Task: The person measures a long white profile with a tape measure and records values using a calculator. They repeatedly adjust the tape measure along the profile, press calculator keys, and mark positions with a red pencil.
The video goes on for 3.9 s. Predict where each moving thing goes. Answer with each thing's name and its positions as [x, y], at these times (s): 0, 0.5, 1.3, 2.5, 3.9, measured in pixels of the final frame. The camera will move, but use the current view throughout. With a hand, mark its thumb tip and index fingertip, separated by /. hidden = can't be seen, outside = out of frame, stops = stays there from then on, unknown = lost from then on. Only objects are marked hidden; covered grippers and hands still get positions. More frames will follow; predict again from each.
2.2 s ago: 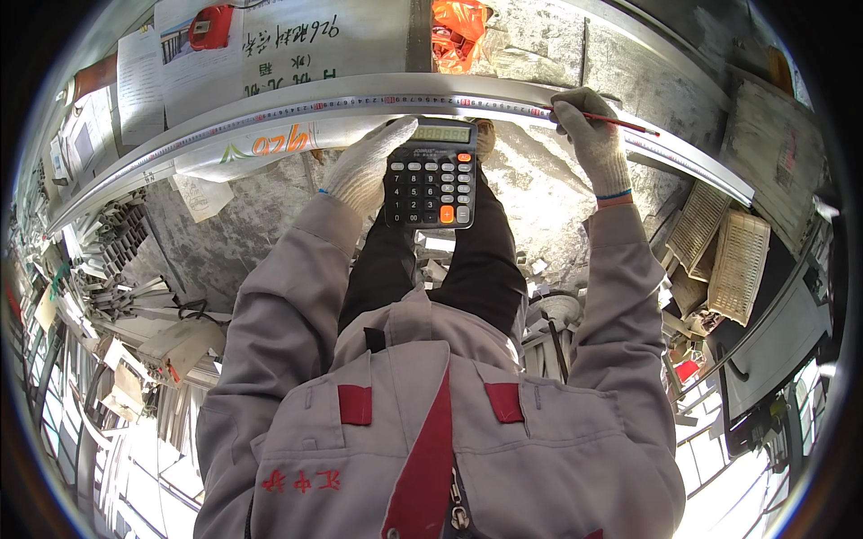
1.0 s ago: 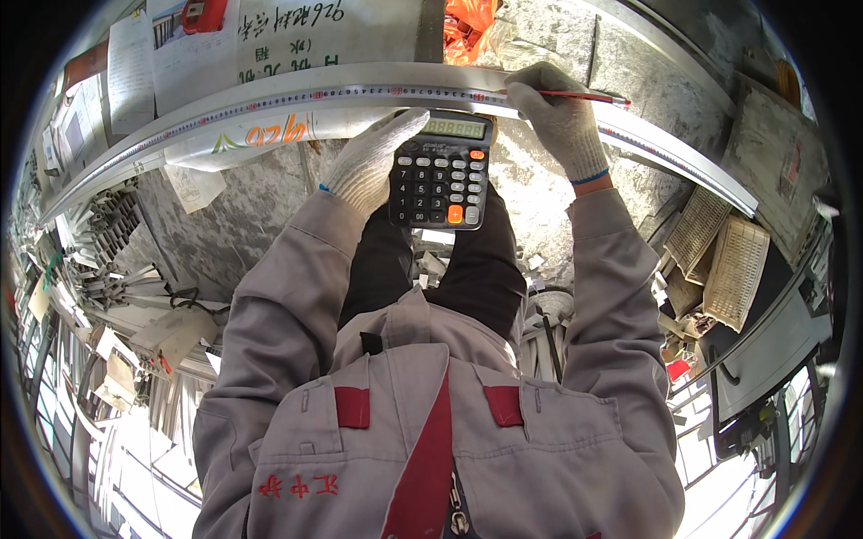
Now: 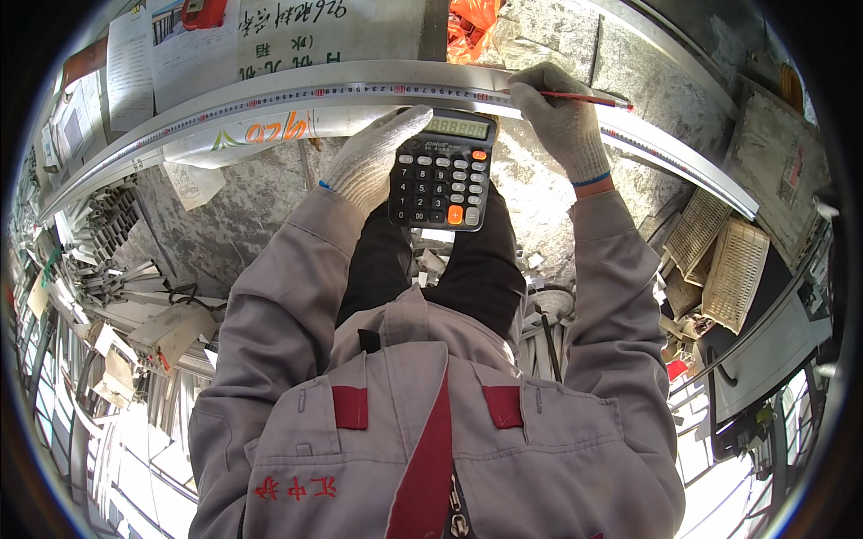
black desk calculator: [441, 170] [441, 170] [418, 172] [408, 175] [411, 172]
red pencil: [569, 96] [569, 97] [524, 209] [493, 206] [508, 224]
left hand: [426, 112]/[434, 106] [425, 111]/[434, 108] [383, 121]/[400, 116] [376, 116]/[398, 112] [365, 116]/[392, 113]
right hand: [516, 88]/[513, 87] [517, 87]/[514, 87] [491, 182]/[479, 170] [441, 186]/[443, 170] [464, 214]/[458, 179]

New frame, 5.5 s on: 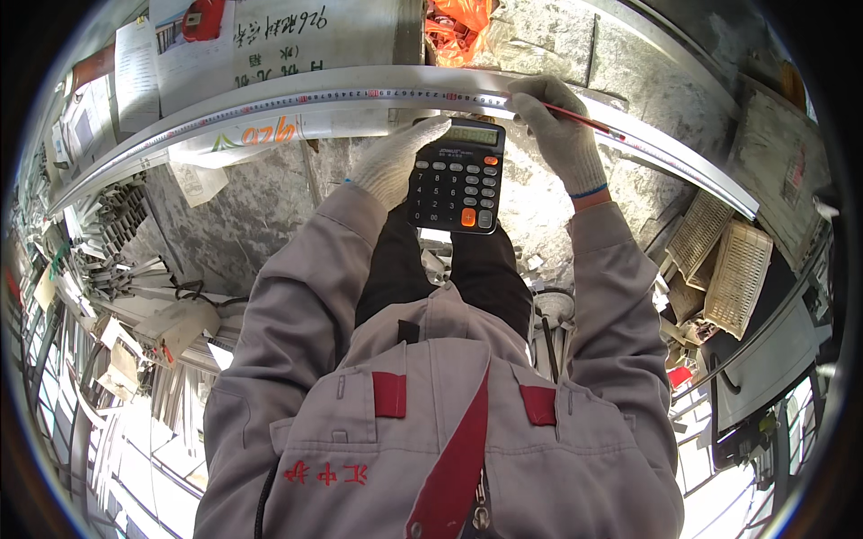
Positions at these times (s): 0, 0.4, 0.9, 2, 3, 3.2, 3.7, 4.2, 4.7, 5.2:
red pencil: [570, 116] [605, 121] [630, 130] [574, 113] stops
right hand: [519, 99]/[514, 95] [549, 100]/[547, 97] [581, 109]/[578, 108] [520, 99]/[518, 96] [521, 101]/[521, 99] [522, 99]/[521, 97] [518, 100]/[518, 98] [517, 100]/[517, 98] [515, 100]/[516, 100] [521, 98]/[522, 94]

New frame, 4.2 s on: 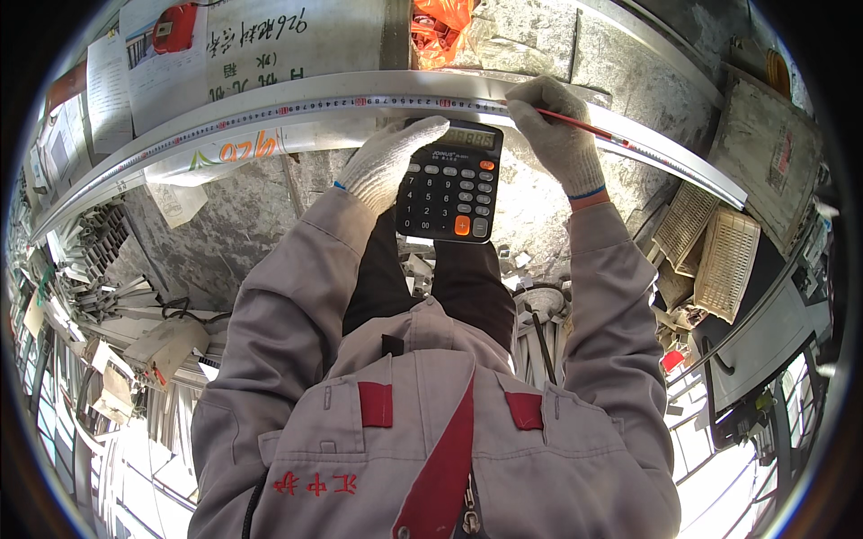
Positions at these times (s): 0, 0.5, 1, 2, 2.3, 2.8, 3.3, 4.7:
black desk calculator: [446, 181] [446, 180] [446, 181] [433, 197] [421, 199] [359, 225] [248, 234] [510, 295]
red pencil: [569, 121] [568, 121] [572, 124] [543, 127] [555, 128] [557, 291] [584, 297] [636, 357]
left hand: [443, 119]/[450, 122] [441, 120]/[449, 120] [442, 124]/[448, 123] [430, 140]/[437, 142] [412, 141]/[422, 142] [324, 176]/[348, 166] [178, 214]/[226, 176] [446, 260]/[500, 205]
right hand: [512, 105]/[512, 102] [511, 104]/[511, 105] [517, 102]/[516, 98] [500, 95]/[497, 90] [503, 103]/[499, 101] [527, 247]/[518, 229] [565, 263]/[556, 244] [605, 367]/[576, 297]

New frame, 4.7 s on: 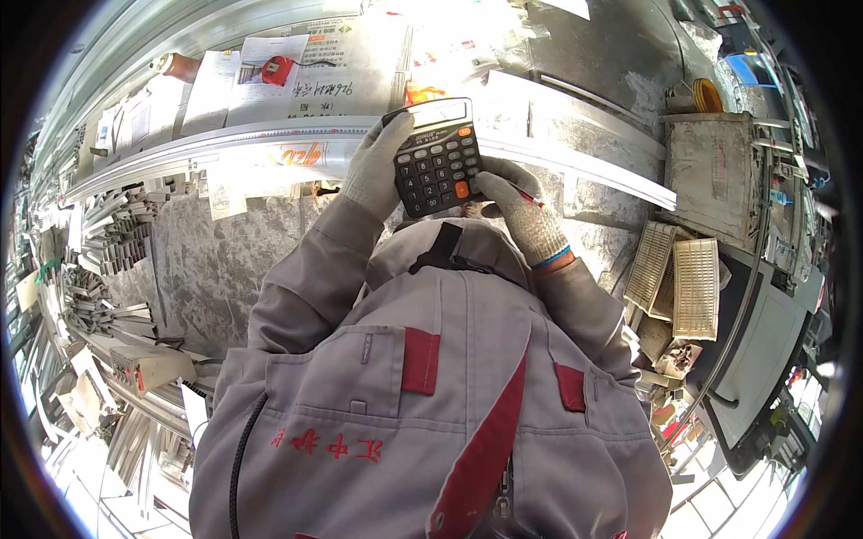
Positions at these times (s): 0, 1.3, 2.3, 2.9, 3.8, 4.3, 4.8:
black desk calculator: [433, 158] [439, 143] [414, 162] [425, 193] [444, 196] [441, 211] [441, 217]
red pencil: [520, 193] [479, 168] [505, 194] [551, 172] [519, 145] [502, 136] [502, 135]
left hand: [401, 118]/[423, 117] [413, 108]/[425, 102] [387, 120]/[410, 126] [405, 154]/[420, 166] [434, 161]/[440, 166] [431, 177]/[436, 184] [431, 184]/[437, 190]
right hand: [485, 174]/[470, 165] [431, 168]/[455, 151] [464, 181]/[455, 173] [520, 157]/[508, 158] [489, 143]/[487, 142] [472, 137]/[473, 138] [471, 136]/[472, 138]

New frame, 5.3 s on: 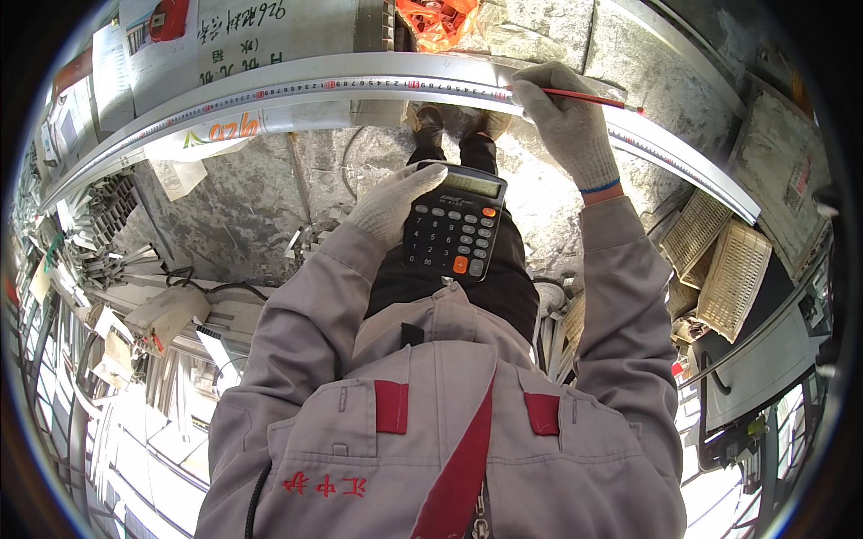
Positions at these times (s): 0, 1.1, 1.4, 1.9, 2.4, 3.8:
black desk calculator: [453, 221] [453, 220] [450, 220] [448, 219] [447, 221] [453, 186]
red pencil: [577, 96] [579, 98] [586, 100] [583, 120] [576, 118] [556, 241]
left hand: [440, 166]/[451, 169] [438, 166]/[447, 168] [437, 166]/[448, 169] [431, 166]/[440, 168] [425, 167]/[436, 171] [419, 124]/[439, 120]
right hand: [519, 88]/[519, 86] [521, 88]/[520, 87] [526, 84]/[524, 82] [529, 96]/[527, 91] [524, 96]/[522, 90] [514, 210]/[500, 190]

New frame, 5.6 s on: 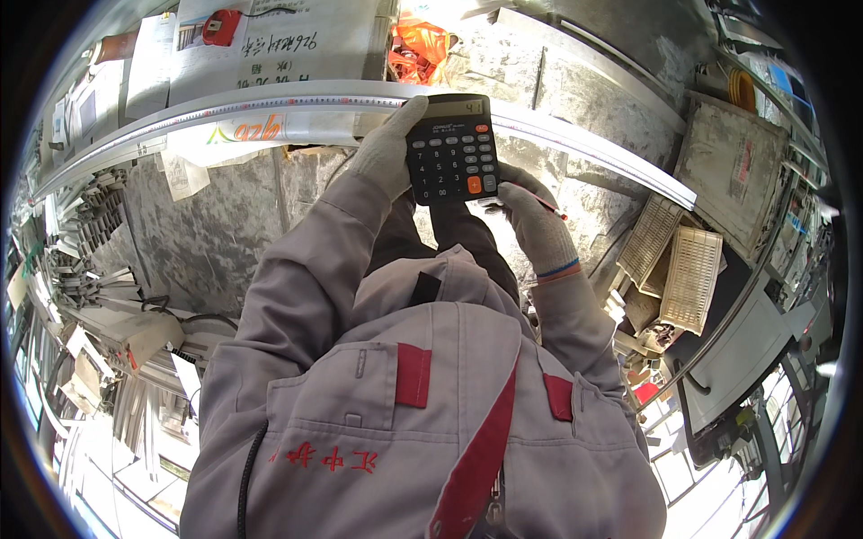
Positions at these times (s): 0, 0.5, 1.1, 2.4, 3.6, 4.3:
black desk calculator: [450, 150] [455, 161] [458, 171] stops
red pencil: [542, 203] [577, 201] [575, 155] [543, 120] [536, 117] [536, 116]
left hand: [421, 100]/[446, 108] [432, 113]/[448, 120] [446, 126]/[447, 118] [456, 129]/[454, 123] stops
right hand: [502, 186]/[486, 168] [549, 173]/[539, 154] [549, 140]/[543, 133] [507, 115]/[502, 115] [496, 113]/[493, 111] [496, 111]/[495, 112]

